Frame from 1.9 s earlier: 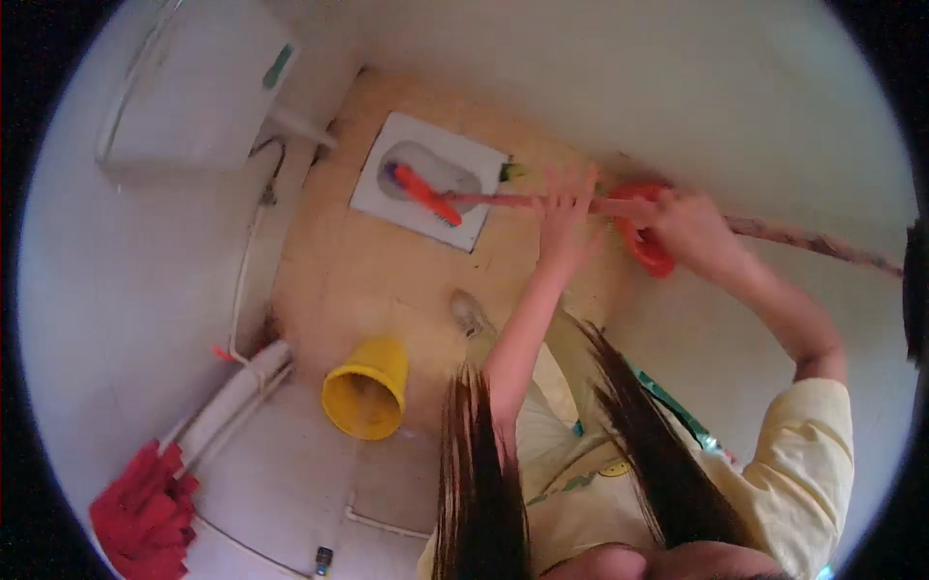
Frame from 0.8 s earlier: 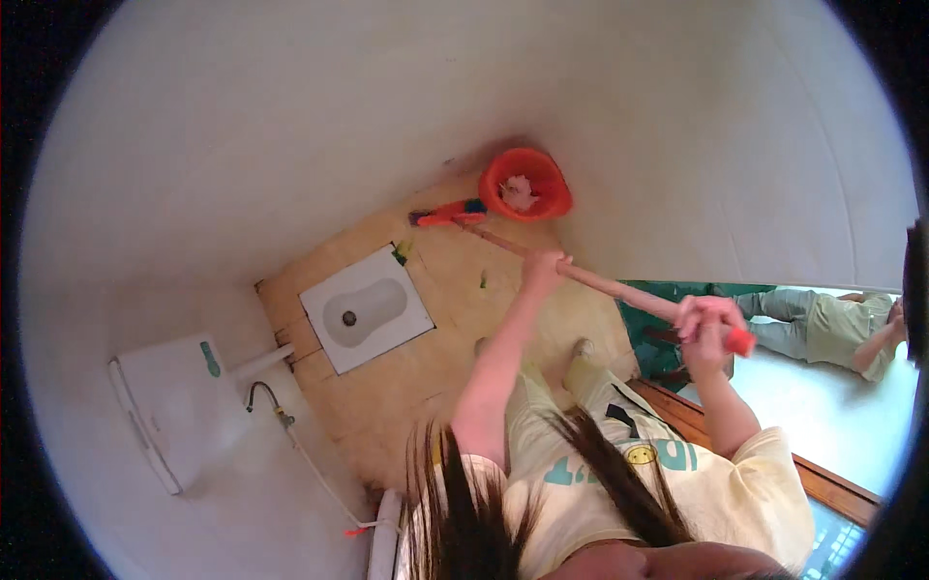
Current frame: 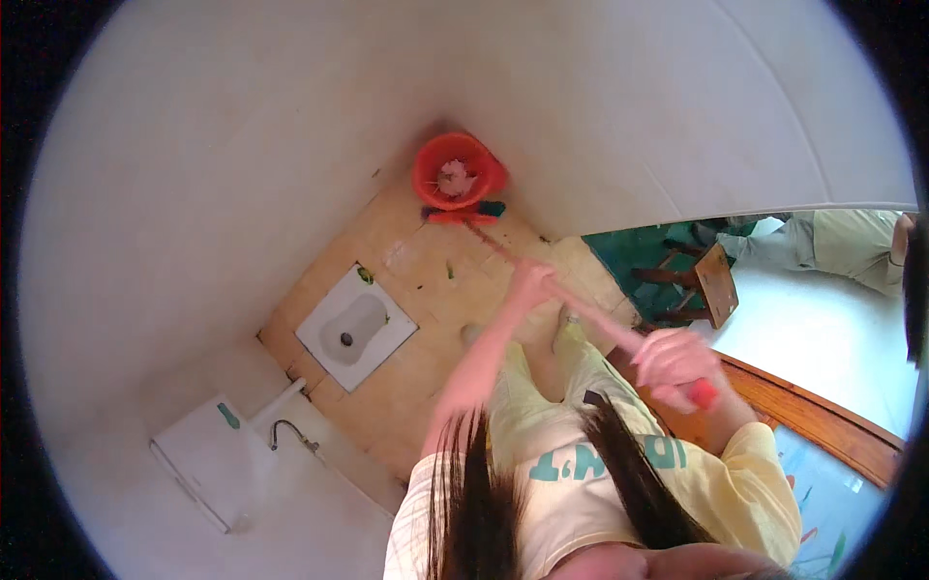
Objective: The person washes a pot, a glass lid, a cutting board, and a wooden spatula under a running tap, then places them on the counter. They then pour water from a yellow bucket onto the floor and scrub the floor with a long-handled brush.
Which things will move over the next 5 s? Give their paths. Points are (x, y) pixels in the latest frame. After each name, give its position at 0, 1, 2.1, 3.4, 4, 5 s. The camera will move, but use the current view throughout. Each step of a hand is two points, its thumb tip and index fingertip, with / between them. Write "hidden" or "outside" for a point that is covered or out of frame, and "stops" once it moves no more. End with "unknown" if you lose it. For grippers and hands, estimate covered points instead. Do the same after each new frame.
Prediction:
long-handled red floor brush: (560, 291) (643, 328) (611, 304) (661, 334) (595, 288) (287, 351)
left hand: (559, 289)/(552, 284) (617, 311)/(610, 311) (560, 257)/(562, 269) (638, 338)/(632, 332) (590, 268)/(584, 265) (339, 311)/(330, 312)
right hand: (647, 388)/(667, 391) (765, 398)/(751, 398) (687, 407)/(698, 391) (789, 370)/(773, 376) (796, 367)/(779, 357) (175, 369)/(202, 372)

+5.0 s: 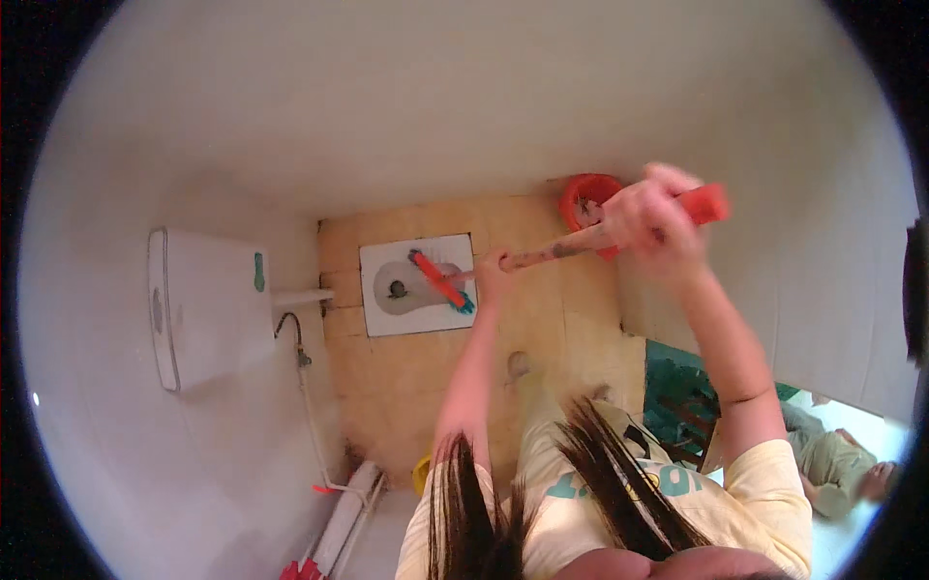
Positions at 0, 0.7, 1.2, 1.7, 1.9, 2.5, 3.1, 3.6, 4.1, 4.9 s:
long-handled red floor brush: (525, 260) (416, 266) (355, 244) (358, 226) (420, 223) (595, 413) (392, 382) (438, 451) (347, 474) (376, 319)
left hand: (515, 262)/(507, 257) (432, 236)/(425, 239) (368, 229)/(363, 229) (374, 211)/(374, 216) (435, 199)/(436, 207) (583, 386)/(581, 391) (405, 318)/(393, 319) (450, 403)/(448, 403) (350, 436)/(348, 434) (354, 274)/(324, 266)
right hand: (645, 186)/(661, 217) (368, 367)/(402, 318) (394, 279)/(370, 247) (354, 188)/(371, 168) (462, 77)/(482, 83) (592, 421)/(588, 429) (391, 454)/(369, 438) (392, 487)/(393, 471) (318, 470)/(322, 461) (407, 114)/(471, 133)

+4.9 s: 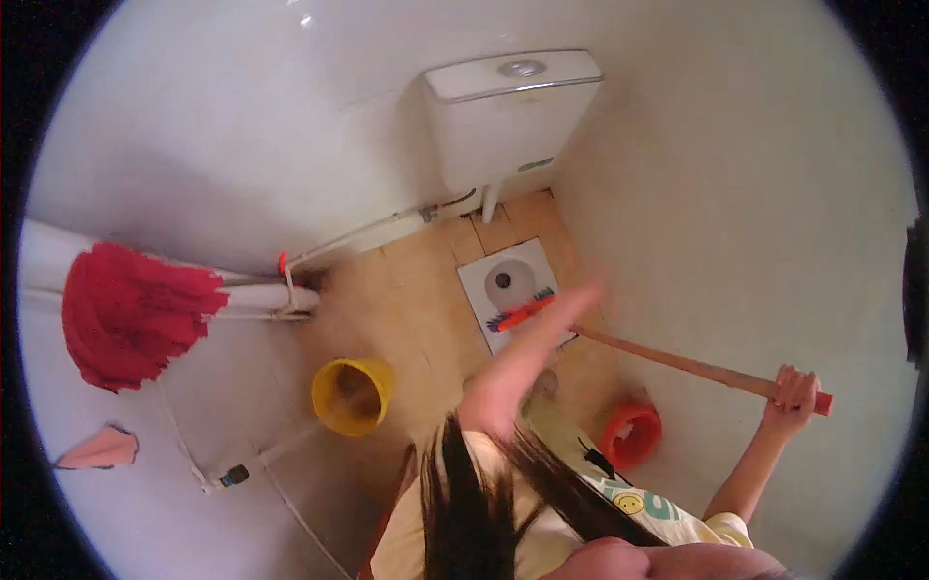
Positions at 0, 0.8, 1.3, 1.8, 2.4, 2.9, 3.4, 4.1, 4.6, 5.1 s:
long-handled red floor brush: (653, 354) (668, 371) (655, 412) (614, 343) (599, 441) (587, 442) (492, 343) (330, 415) (260, 424) (282, 424)
wooden door with glass panel: (392, 507) (392, 507) (392, 507) (392, 507) (392, 507) (392, 507) outside outside stops
left hand: (602, 275)/(603, 245) (486, 92)/(486, 82) (639, 418)/(653, 394) (583, 290)/(594, 288) (581, 436)/(581, 432) (578, 436)/(582, 430) (410, 471)/(399, 468) (400, 430)/(393, 427) (293, 430)/(290, 428) (303, 411)/(302, 410)
right hand: (806, 387)/(794, 408) (815, 435)/(801, 450) (763, 492)/(747, 506) (622, 401)/(636, 411) (705, 515)/(692, 526) (697, 514)/(685, 527) (637, 300)/(637, 331) (238, 381)/(283, 384) (208, 366)/(217, 363) (249, 373)/(258, 374)

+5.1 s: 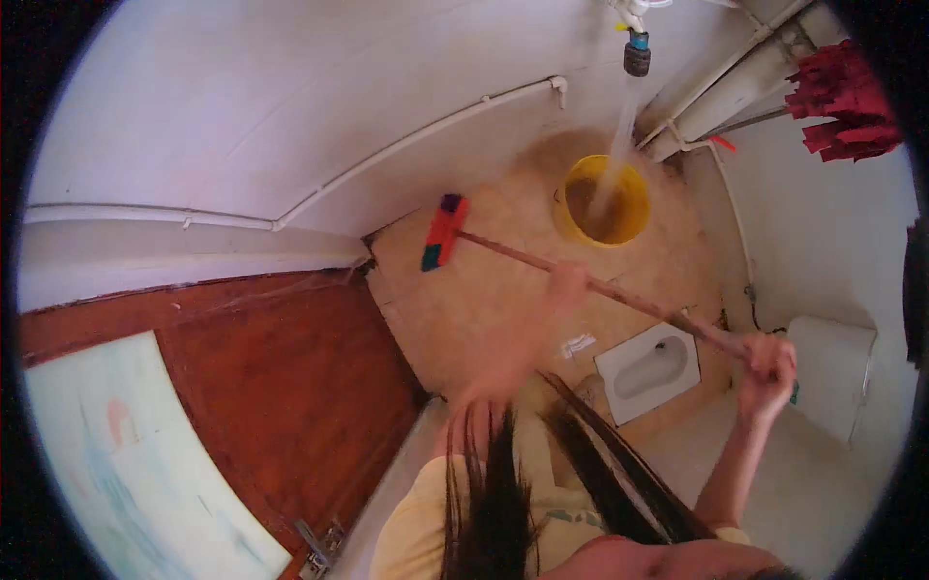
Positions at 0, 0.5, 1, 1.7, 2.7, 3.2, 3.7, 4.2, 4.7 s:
long-handled red floor brush: (595, 286) (611, 327) (704, 476) (726, 521) (754, 481) (709, 390) (689, 381) (687, 391) (679, 395)
yellow plastic bucket: (602, 202) (602, 202) (602, 202) (602, 202) (602, 202) (602, 202) (598, 213) (458, 267) (453, 260)
left hand: (589, 287)/(590, 282) (602, 325)/(606, 322) (695, 475)/(697, 472) (693, 481)/(697, 471) (658, 379)/(656, 363) (589, 239)/(583, 246) (568, 216)/(555, 224) (457, 252)/(453, 259) (483, 256)/(466, 246)
right hand: (786, 348)/(778, 361) (697, 500)/(687, 504) outside outside unknown

